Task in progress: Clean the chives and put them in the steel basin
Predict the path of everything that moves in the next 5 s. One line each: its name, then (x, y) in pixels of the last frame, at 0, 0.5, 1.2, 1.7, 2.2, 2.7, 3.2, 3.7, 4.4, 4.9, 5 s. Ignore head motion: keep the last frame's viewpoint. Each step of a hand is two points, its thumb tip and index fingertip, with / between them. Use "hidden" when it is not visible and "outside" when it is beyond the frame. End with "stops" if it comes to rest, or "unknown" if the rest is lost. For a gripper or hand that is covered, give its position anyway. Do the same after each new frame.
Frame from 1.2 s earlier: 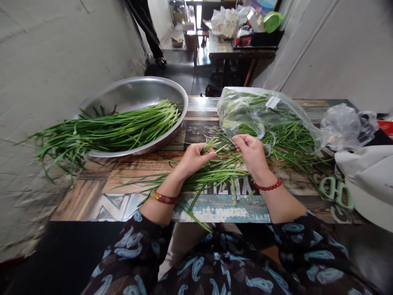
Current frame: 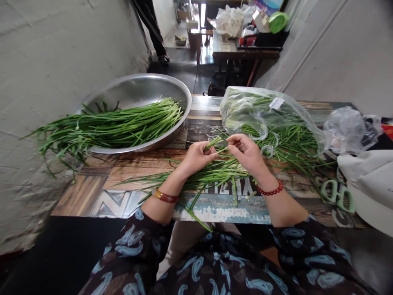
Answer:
small bunch of green chives: (204, 149) (208, 154) (187, 138) (200, 146) (206, 152) (203, 147) (199, 143) (208, 151) stops
left hand: (219, 156)/(214, 158) (222, 155)/(217, 160) (200, 133)/(199, 135) (211, 144)/(209, 151) (222, 155)/(220, 155) (219, 149)/(210, 155) (215, 141)/(213, 148) (226, 154)/(218, 159) stops
right hand: (228, 146)/(227, 143) (220, 152)/(223, 157) (241, 143)/(237, 145) (239, 157)/(238, 158) (226, 150)/(224, 153) (242, 135)/(236, 135) (232, 141)/(228, 148) (236, 137)/(232, 147) (229, 146)/(228, 150) (226, 150)/(224, 149) (223, 152)/(222, 153)

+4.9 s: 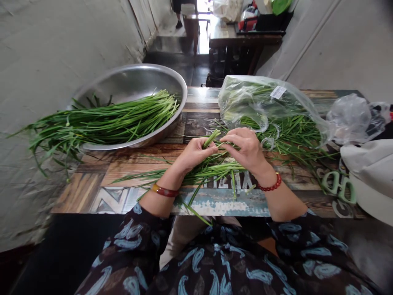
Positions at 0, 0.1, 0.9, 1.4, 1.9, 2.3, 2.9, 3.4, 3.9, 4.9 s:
small bunch of green chives: (204, 146) (204, 146) (204, 144) (195, 138) (203, 143) (203, 144) (199, 141) (195, 137) (204, 145) (203, 145)
left hand: (221, 149)/(214, 153) (221, 149)/(214, 153) (218, 146)/(213, 151) (212, 135)/(207, 138) (220, 147)/(218, 147) (218, 146)/(210, 152) (215, 142)/(211, 145) (210, 133)/(211, 136) (223, 145)/(218, 151) (220, 146)/(214, 152)
right hand: (224, 143)/(222, 142) (221, 146)/(220, 147) (248, 123)/(246, 128) (240, 142)/(236, 144) (234, 135)/(234, 138) (256, 119)/(250, 128) (249, 123)/(247, 125) (244, 125)/(242, 126) (222, 140)/(221, 139) (248, 122)/(243, 133)

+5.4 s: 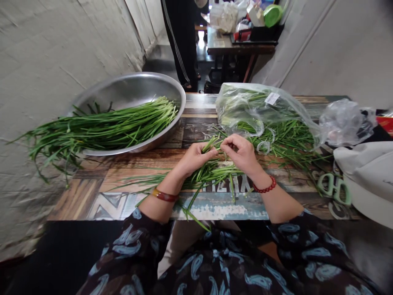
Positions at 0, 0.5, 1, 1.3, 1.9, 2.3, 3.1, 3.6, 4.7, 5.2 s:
small bunch of green chives: (204, 150) (202, 149) (205, 152) (204, 151) (201, 152) (197, 144) (193, 136) (181, 118) (200, 100) (183, 118)
left hand: (221, 152)/(214, 158) (217, 150)/(211, 155) (222, 154)/(219, 158) (216, 152)/(215, 157) (211, 152)/(205, 159) (209, 143)/(210, 147) (203, 100)/(199, 111) outside/(161, 40) (179, 34)/(190, 52) (174, 35)/(186, 61)
right hand: (222, 145)/(223, 149) (238, 131)/(234, 139) (223, 143)/(222, 147) (222, 145)/(222, 148) (232, 135)/(233, 140) (215, 147)/(211, 145) (222, 150)/(218, 156) (223, 149)/(217, 153) (221, 158)/(213, 155) (219, 154)/(212, 146)

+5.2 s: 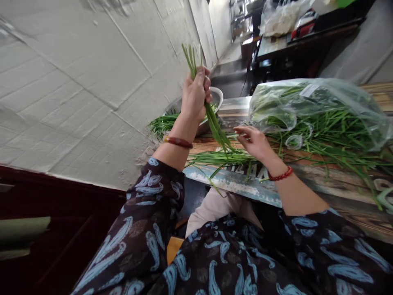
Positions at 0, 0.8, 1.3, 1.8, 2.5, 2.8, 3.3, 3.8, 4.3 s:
small bunch of green chives: (206, 105) (180, 112) (187, 119) hidden hidden hidden hidden hidden hidden
loose bundle of chives: (216, 158) (216, 158) (216, 158) (216, 158) (216, 158) (216, 158) (216, 158) (224, 143) (231, 136)
left hand: (203, 64)/(207, 74) (192, 98)/(191, 96) (205, 113)/(200, 107) (201, 113)/(199, 99) (204, 182)/(209, 173) (214, 179)/(211, 181) (216, 147)/(217, 142) (225, 146)/(227, 145) (234, 138)/(236, 134)
right hand: (237, 136)/(233, 131) (231, 146)/(227, 144) (231, 147)/(228, 144) (231, 146)/(228, 144) (243, 135)/(239, 133) (258, 123)/(254, 121) (259, 121)/(254, 120) (254, 123)/(249, 122) (257, 129)/(252, 129)

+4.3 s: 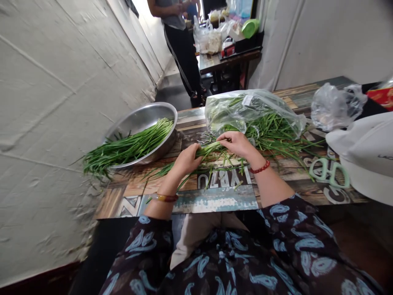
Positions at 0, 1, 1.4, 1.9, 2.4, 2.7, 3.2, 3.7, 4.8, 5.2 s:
loose bundle of chives: (198, 155) (190, 157) stops
left hand: (201, 155)/(202, 151) (204, 149)/(206, 152) (205, 149)/(207, 152) (204, 148)/(205, 152) (205, 148)/(206, 152) (204, 147)/(204, 153) (206, 147)/(206, 154) (203, 145)/(207, 150) (208, 151)/(209, 156) (206, 148)/(209, 155)
right hand: (220, 142)/(216, 142) (211, 143)/(211, 141) (213, 138)/(214, 142) (211, 141)/(213, 143) (224, 128)/(224, 135) (211, 141)/(212, 144) (214, 135)/(217, 141) (213, 135)/(214, 140) (213, 149)/(213, 152) (224, 135)/(224, 142)

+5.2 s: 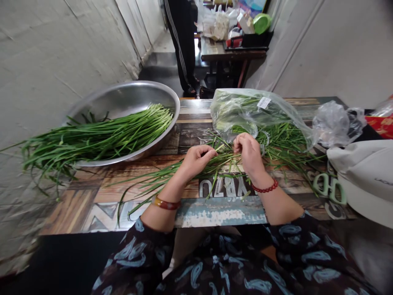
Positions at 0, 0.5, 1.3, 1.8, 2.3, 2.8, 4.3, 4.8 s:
a few long chive stalks: (204, 155) (204, 154) (206, 155) (195, 147) (204, 154) stops
left hand: (216, 151)/(217, 159) (217, 151)/(216, 160) (217, 151)/(218, 159) (206, 142)/(207, 148) (218, 155)/(216, 157) (217, 151)/(213, 157) (217, 156)/(212, 158) (216, 154)/(212, 157)
right hand: (238, 138)/(236, 146) (223, 147)/(222, 150) (225, 143)/(225, 147) (226, 154)/(224, 155) (222, 150)/(221, 152) (224, 144)/(222, 143) (237, 137)/(234, 140) (233, 140)/(229, 137)

